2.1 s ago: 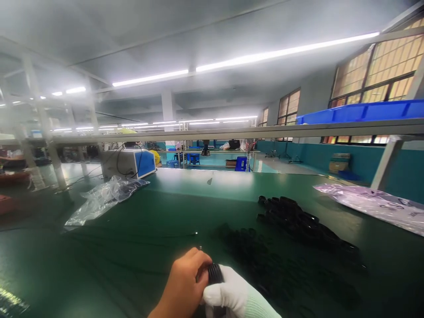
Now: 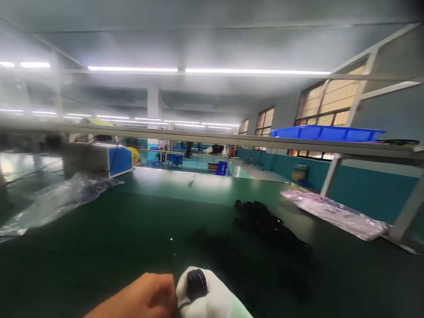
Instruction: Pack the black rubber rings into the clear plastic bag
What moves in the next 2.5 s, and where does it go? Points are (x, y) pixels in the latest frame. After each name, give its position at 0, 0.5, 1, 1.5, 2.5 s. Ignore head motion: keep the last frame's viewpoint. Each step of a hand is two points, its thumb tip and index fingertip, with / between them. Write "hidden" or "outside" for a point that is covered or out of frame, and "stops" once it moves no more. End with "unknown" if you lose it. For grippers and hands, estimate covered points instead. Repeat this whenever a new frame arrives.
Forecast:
black cable: (196, 285) (182, 296) (188, 290) (194, 283) (175, 288)
left hand: (172, 313)/(174, 314) outside/(190, 274) (177, 301)/(178, 310) (177, 265)/(186, 249) (176, 293)/(175, 295)
right hand: (186, 308)/(191, 298) outside/(172, 270) unknown

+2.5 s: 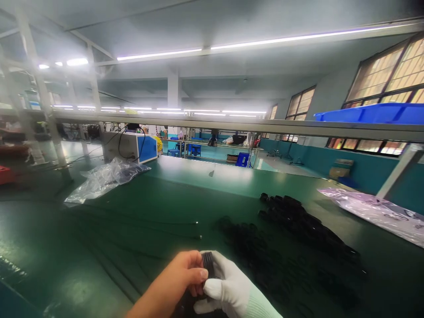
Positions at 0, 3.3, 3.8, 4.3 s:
black cable: hidden (115, 257) (130, 232) (197, 273)
left hand: (208, 274)/(207, 275) (114, 251)/(119, 251) (130, 228)/(136, 226) (203, 265)/(207, 266)

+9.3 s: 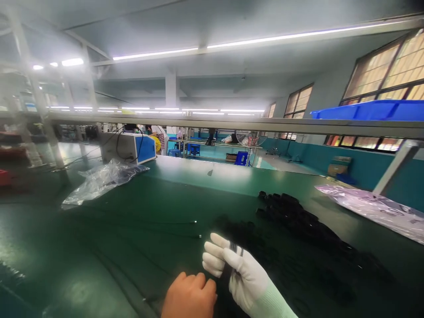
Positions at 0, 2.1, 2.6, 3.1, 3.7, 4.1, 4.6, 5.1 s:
black cable: (229, 269) (227, 301) (220, 283) (215, 284) (214, 287) (210, 287) (211, 283) (206, 299)

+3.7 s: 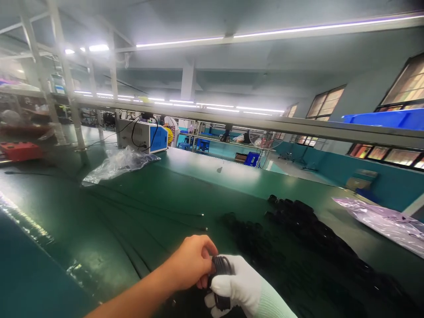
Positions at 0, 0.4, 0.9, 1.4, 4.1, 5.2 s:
black cable: (221, 278) (217, 277) (218, 274) (213, 287) (219, 272) (228, 269)
left hand: (211, 267)/(216, 257) (215, 267)/(215, 256) (208, 300)/(210, 292) (199, 266)/(203, 264) (212, 299)/(225, 264) (211, 253)/(228, 255)
right hand: (213, 286)/(203, 281) (210, 278)/(201, 279) (214, 264)/(207, 270) (205, 285)/(198, 285) unknown

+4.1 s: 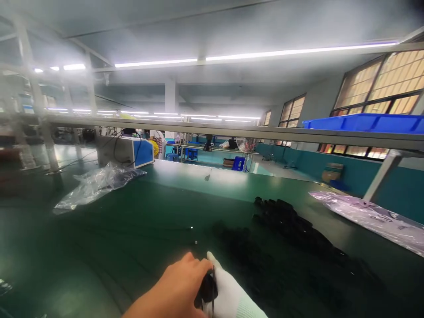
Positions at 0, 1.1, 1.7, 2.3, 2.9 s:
black cable: (207, 287) (214, 282) (206, 275) (201, 273) (199, 272)
left hand: outside/(213, 277) (197, 268)/(215, 266) (193, 259)/(206, 253) (191, 259)/(203, 246) (191, 260)/(206, 257)

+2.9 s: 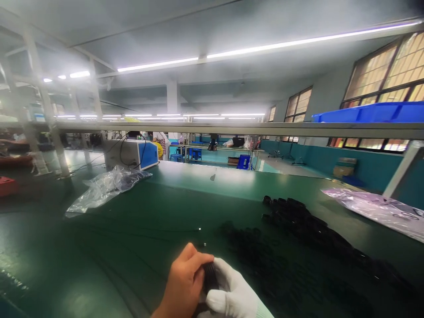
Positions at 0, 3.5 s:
left hand: (200, 266)/(216, 262) (200, 293)/(205, 304)

